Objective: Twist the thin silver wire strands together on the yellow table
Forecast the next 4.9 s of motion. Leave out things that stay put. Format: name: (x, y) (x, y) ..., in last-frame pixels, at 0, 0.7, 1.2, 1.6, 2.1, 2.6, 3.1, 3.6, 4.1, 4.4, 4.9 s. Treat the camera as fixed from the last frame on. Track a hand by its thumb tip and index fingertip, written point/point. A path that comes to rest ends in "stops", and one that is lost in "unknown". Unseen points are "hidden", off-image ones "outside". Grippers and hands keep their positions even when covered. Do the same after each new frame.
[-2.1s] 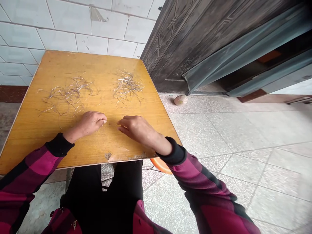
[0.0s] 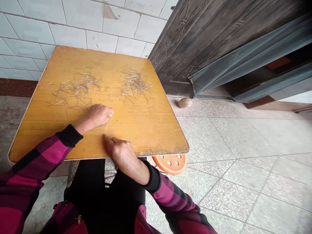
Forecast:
thin silver wire strand: (108, 125) (110, 127) (116, 124) (116, 123) (116, 129) (115, 127) (113, 127) (115, 126) (123, 122) (125, 121) (126, 121)
left hand: (108, 114)/(108, 119) (110, 118)/(111, 122) (117, 120)/(115, 125) (112, 116)/(118, 114) (109, 147)/(114, 139) (113, 157)/(113, 138) (111, 158)/(113, 140) (112, 145)/(109, 135) (119, 125)/(117, 128) (121, 126)/(118, 129) (123, 127)/(122, 131)
right hand: (110, 144)/(106, 137) (106, 141)/(107, 144) (107, 139)/(102, 138) (110, 139)/(107, 137) (126, 140)/(123, 135) (122, 143)/(118, 140) (119, 124)/(115, 117) (120, 122)/(119, 118) (129, 114)/(127, 113) (132, 113)/(128, 113) (133, 112)/(130, 113)

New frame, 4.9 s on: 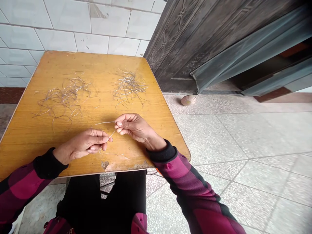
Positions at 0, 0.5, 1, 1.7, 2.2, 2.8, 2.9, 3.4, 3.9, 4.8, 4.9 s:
thin silver wire strand: (113, 133) (111, 135) (109, 132) (109, 132) (107, 128) (108, 129) (108, 129) (111, 131) (112, 134) (110, 131) (110, 132)
left hand: (109, 139)/(109, 143) (108, 140)/(104, 144) (107, 134)/(104, 142) (107, 134)/(105, 142) (107, 131)/(105, 140) (108, 134)/(106, 141) (108, 134)/(106, 141) (109, 138)/(105, 144) (109, 141)/(105, 148) (100, 139)/(102, 145) (100, 138)/(102, 144)
right hand: (118, 123)/(117, 122) (114, 123)/(111, 126) (114, 129)/(109, 126) (111, 131)/(111, 130) (110, 125)/(109, 124) (107, 126)/(109, 133) (108, 124)/(110, 131) (114, 119)/(112, 122) (117, 129)/(114, 131) (114, 124)/(111, 125) (114, 124)/(109, 123)

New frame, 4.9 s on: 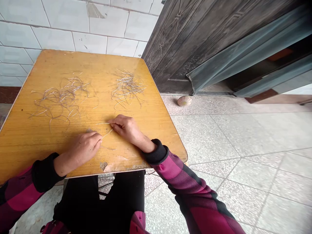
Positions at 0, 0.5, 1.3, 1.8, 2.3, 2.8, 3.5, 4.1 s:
left hand: (99, 139)/(100, 145) (102, 157)/(107, 147) (102, 164)/(107, 150) (102, 164)/(107, 150) (103, 162)/(107, 150) (99, 142)/(99, 144) (98, 144)/(98, 146) (96, 144)/(101, 143)
right hand: (112, 124)/(107, 124) (112, 124)/(109, 125) (119, 148)/(116, 148) (112, 125)/(116, 124) (114, 126)/(117, 128) (114, 126)/(116, 127) (115, 127)/(113, 123) (115, 126)/(112, 124)

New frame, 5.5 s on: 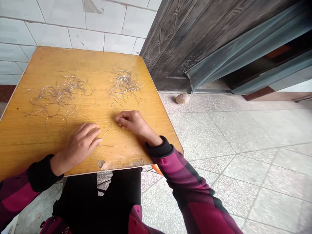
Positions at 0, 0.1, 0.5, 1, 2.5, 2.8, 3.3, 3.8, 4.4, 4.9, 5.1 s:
thin silver wire strand: (107, 131) (107, 132) (107, 134) (107, 134) (105, 136) (105, 136) (105, 135) (106, 134) (114, 104) (116, 97) hidden
left hand: (99, 137)/(101, 133) (98, 136)/(102, 130) (106, 143)/(105, 126) unknown
right hand: (116, 119)/(118, 123) (116, 124)/(119, 127) (119, 152)/(119, 146) (116, 148)/(119, 145) (120, 133)/(120, 132) (118, 133)/(119, 132) (121, 152)/(118, 149) (117, 148)/(119, 150) (126, 117)/(127, 123) (123, 105)/(121, 105) (115, 114)/(113, 116)

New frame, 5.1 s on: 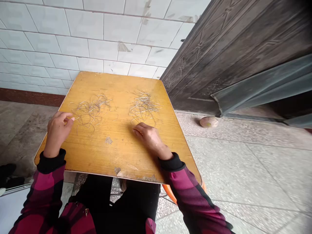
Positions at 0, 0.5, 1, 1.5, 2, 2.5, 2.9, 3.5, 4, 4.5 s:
thin silver wire strand: hidden (84, 124) (106, 130) (123, 131) (129, 127) (123, 137) (124, 137) (126, 136) (129, 136) (136, 129)
left hand: (72, 118)/(73, 117) (76, 128)/(76, 131) (86, 131)/(87, 134) (111, 135)/(111, 137) (116, 129)/(114, 128) (119, 130)/(115, 131) (121, 128)/(118, 129) (122, 134)/(119, 138) (121, 133)/(116, 138) (110, 121)/(103, 127)
right hand: (135, 130)/(132, 131) (133, 132)/(131, 133) (131, 133)/(129, 134) (129, 132)/(126, 133) (134, 128)/(132, 126) (126, 146)/(123, 145) (123, 144)/(122, 141) (128, 139)/(126, 139) (133, 138)/(133, 144) (141, 135)/(142, 141)

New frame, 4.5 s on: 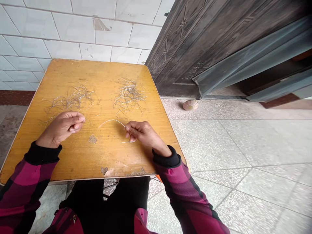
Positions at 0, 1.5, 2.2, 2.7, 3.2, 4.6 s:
thin silver wire strand: hidden (106, 138) (106, 146) (104, 151) (107, 157) (108, 144)
left hand: (87, 119)/(80, 127) (103, 125)/(101, 128) (101, 121)/(99, 123) (102, 124)/(99, 129) (108, 128)/(105, 136) (99, 117)/(96, 120)
right hand: (125, 129)/(127, 135) (106, 144)/(102, 128) (105, 149)/(103, 132) (108, 156)/(101, 148) (106, 149)/(105, 149) (107, 146)/(101, 139)

